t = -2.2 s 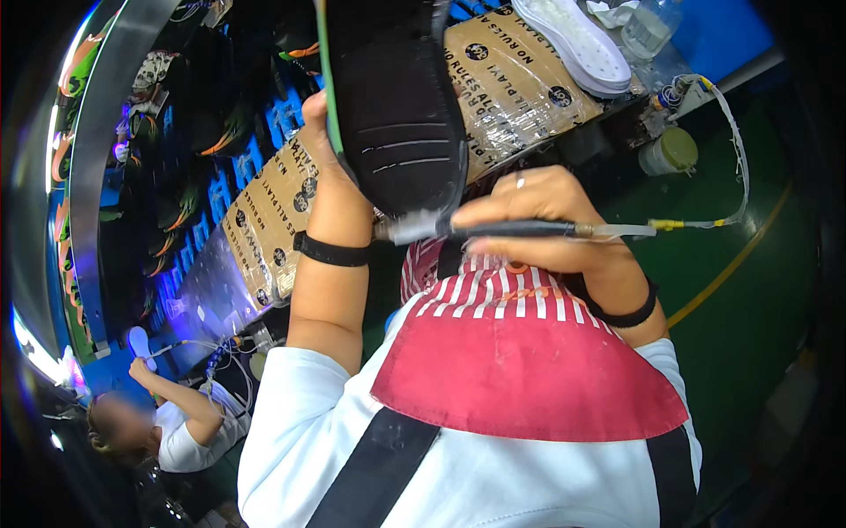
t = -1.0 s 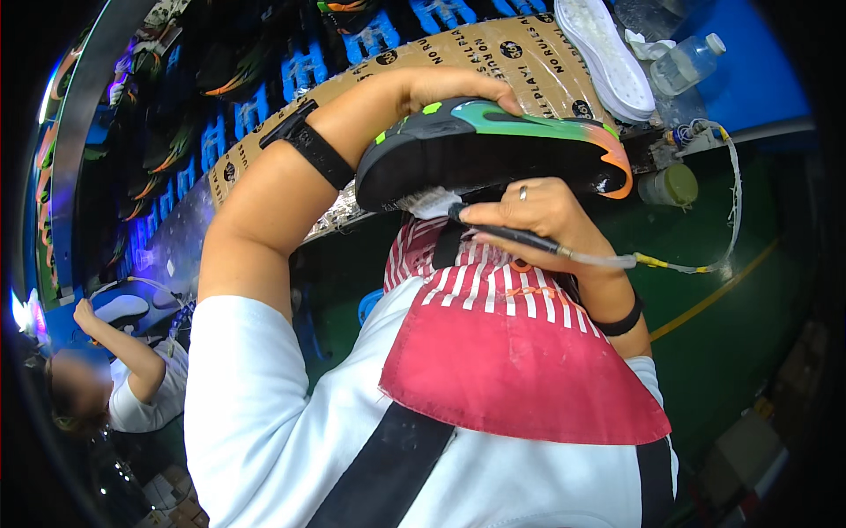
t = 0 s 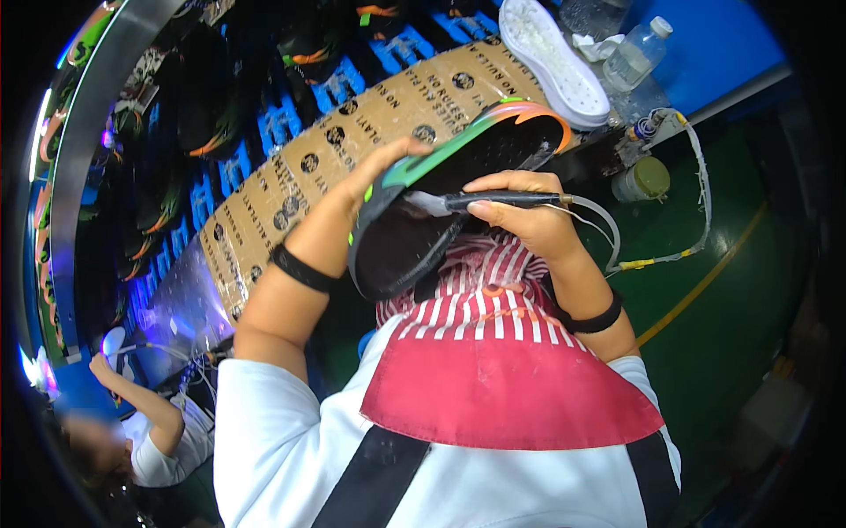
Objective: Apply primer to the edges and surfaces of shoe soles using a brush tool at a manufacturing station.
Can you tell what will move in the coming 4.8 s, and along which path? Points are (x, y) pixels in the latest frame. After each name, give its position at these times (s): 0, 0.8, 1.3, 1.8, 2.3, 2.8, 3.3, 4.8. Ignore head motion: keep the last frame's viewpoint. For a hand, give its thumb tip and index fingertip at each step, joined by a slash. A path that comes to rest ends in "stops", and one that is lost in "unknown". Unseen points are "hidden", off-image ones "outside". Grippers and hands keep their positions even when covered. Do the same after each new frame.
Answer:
black glue brush with feed tube: (486, 199) (536, 161) (550, 165) (549, 173) (542, 178) (544, 177) (548, 182) (543, 157)
black sole with orange-green rim: (443, 185) (391, 157) (378, 159) hidden hidden hidden hidden hidden
left hand: (416, 144)/(435, 158) (323, 185)/(395, 156) (308, 181)/(392, 152) unknown
right hand: (474, 212)/(469, 192) (521, 169)/(524, 146) (541, 169)/(538, 152) (543, 178)/(542, 161) (537, 184)/(533, 168) (537, 182)/(536, 166) (542, 190)/(541, 172) (539, 162)/(538, 144)

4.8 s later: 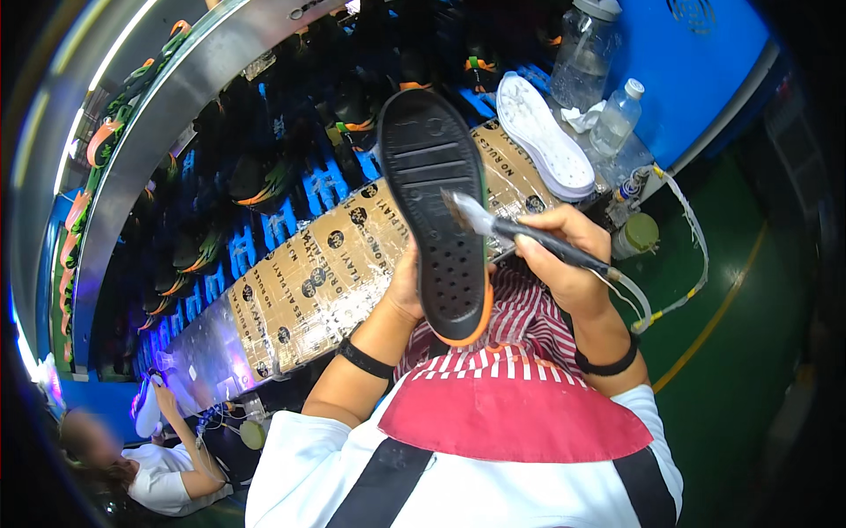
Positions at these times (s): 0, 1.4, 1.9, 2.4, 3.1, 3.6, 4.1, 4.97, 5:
black glue brush with feed tube: (526, 235) (472, 293) (476, 313) (474, 295) (470, 314) (475, 334) (467, 317) (503, 256) (501, 253)
black sole with orange-green rim: (436, 211) (396, 205) (372, 197) (383, 189) (464, 207) (471, 237) (468, 239) (418, 257) (418, 256)
left hand: (408, 225)/(469, 222) (370, 227)/(441, 209) (341, 223)/(419, 196) (340, 216)/(423, 196) (411, 203)/(440, 209) (450, 221)/(461, 235) (436, 217)/(448, 235) (367, 247)/(424, 232) (367, 249)/(425, 232)
right hand: (522, 239)/(522, 225) (461, 303)/(457, 285) (464, 323)/(454, 305) (468, 315)/(462, 295) (464, 327)/(456, 307) (466, 342)/(455, 324) (461, 337)/(452, 319) (498, 261)/(495, 247) (494, 259)/(490, 245)

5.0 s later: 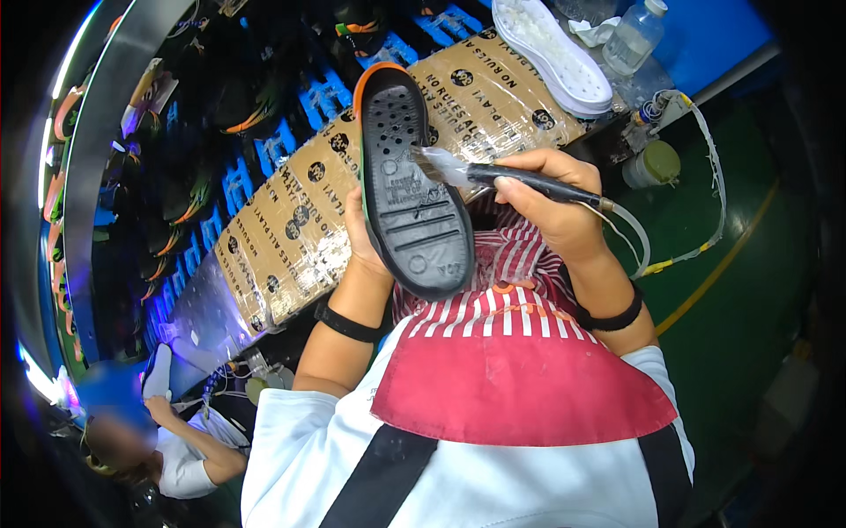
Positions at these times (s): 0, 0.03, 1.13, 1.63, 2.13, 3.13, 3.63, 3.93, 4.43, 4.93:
black glue brush with feed tube: (509, 178) (506, 174) (481, 136) (484, 148) (461, 192) (452, 241) (466, 257) (468, 278) (464, 269) (457, 268)
black sole with orange-green rim: (410, 182) (409, 181) (436, 172) (435, 169) (419, 151) (372, 133) (352, 127) (361, 124) (405, 136) (456, 166)
left hand: (349, 176)/(415, 154) (349, 179)/(415, 153) (416, 151)/(460, 136) (394, 151)/(445, 138) (362, 153)/(430, 136) (314, 149)/(397, 100) (282, 154)/(375, 91) (289, 125)/(377, 81) (341, 99)/(388, 85) (442, 118)/(454, 124)
right hand: (503, 184)/(498, 167) (497, 181)/(492, 164) (456, 139)/(466, 112) (464, 159)/(470, 137) (445, 197)/(449, 172) (446, 252)/(439, 227) (459, 270)/(447, 243) (460, 292)/(444, 270) (462, 287)/(447, 267) (453, 286)/(438, 265)

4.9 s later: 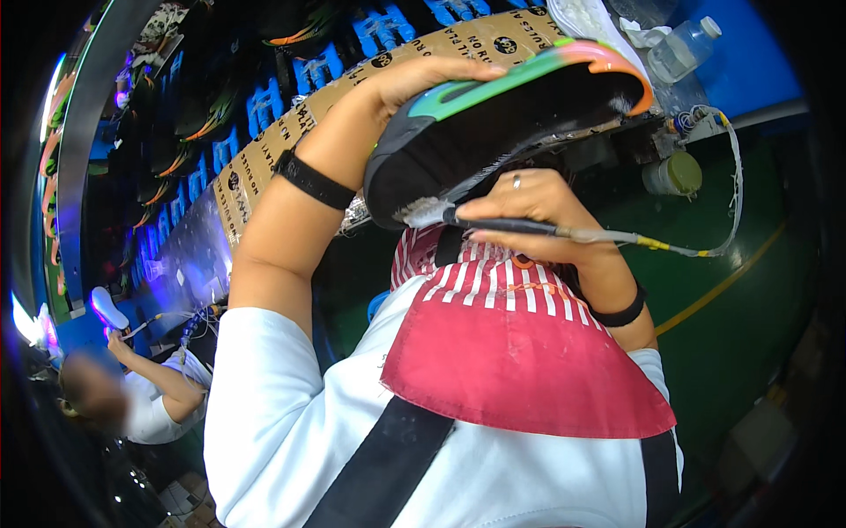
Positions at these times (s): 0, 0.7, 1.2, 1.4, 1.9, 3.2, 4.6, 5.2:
black glue brush with feed tube: (486, 222) (484, 222) (487, 229) (482, 230) (571, 129) (590, 150) (556, 155) (578, 162)
black sole with orange-green rim: (500, 121) (466, 148) (442, 153) (438, 146) (455, 168) hidden hidden hidden
left hand: (498, 69)/(504, 81) (494, 100)/(503, 113) (467, 98)/(474, 110) (457, 92)/(466, 105) (444, 113)/(470, 130) unknown
right hand: (479, 240)/(468, 214) (484, 238)/(471, 216) (482, 232)/(473, 217) (478, 234)/(468, 215) (558, 133)/(557, 119) (583, 154)/(582, 135) (553, 163)/(552, 145) (581, 168)/(578, 151)

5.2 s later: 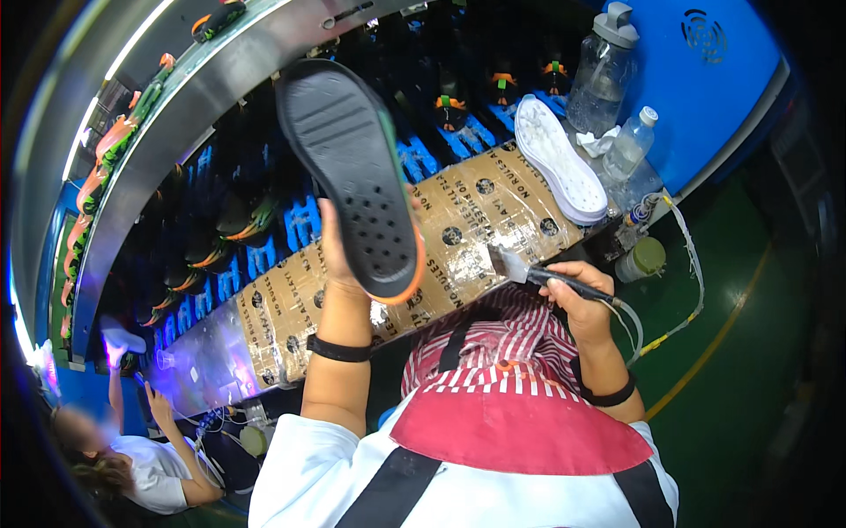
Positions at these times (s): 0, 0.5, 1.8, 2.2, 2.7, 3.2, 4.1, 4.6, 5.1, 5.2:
black glue brush with feed tube: (549, 277) (510, 262) (480, 335) (485, 341) (477, 337) (483, 339) (519, 295) (533, 267) (492, 230) (478, 250)
black sole with orange-green rim: (354, 178) (482, 256) (402, 215) (402, 206) (446, 217) (487, 232) (397, 221) (441, 267) (472, 267) (463, 267)
left hand: (317, 198)/(392, 173) (445, 271)/(482, 266) (372, 231)/(437, 206) (362, 231)/(436, 210) (393, 227)/(433, 210) (446, 225)/(466, 228) (360, 218)/(410, 202) (398, 263)/(454, 254) (424, 270)/(488, 259) (420, 269)/(483, 256)
right hand: (551, 281)/(549, 268) (501, 268)/(508, 253) (475, 341)/(469, 324) (479, 350)/(470, 328) (475, 349)/(467, 329) (479, 347)/(471, 329) (512, 309)/(510, 285) (527, 270)/(524, 255) (482, 228)/(492, 215) (474, 246)/(482, 232)

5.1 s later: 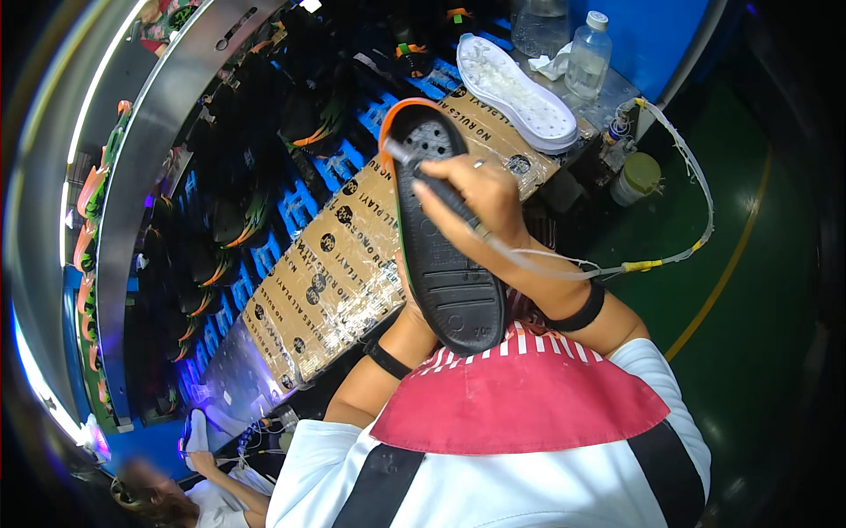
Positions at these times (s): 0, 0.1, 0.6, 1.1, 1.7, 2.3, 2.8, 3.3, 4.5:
black glue brush with feed tube: (436, 187) (423, 213) (433, 229) (452, 217) (435, 250) (439, 267) (441, 292) (457, 279) (451, 290)
black sole with orange-green rim: (440, 227) (432, 229) (424, 222) (415, 219) (404, 206) (373, 195) (360, 197) (341, 191) (443, 212)
left hand: (391, 243)/(457, 214) (389, 242)/(453, 213) (379, 242)/(438, 208) (364, 247)/(418, 208) (362, 239)/(423, 199) (343, 238)/(399, 177) (323, 237)/(376, 173) (298, 237)/(355, 166) (391, 183)/(419, 189)
right hand: (425, 188)/(431, 172) (419, 210)/(423, 193) (422, 225)/(424, 208) (437, 228)/(440, 209) (429, 256)/(427, 238) (428, 281)/(424, 260) (434, 304)/(426, 287) (449, 293)/(434, 272) (457, 313)/(439, 295)

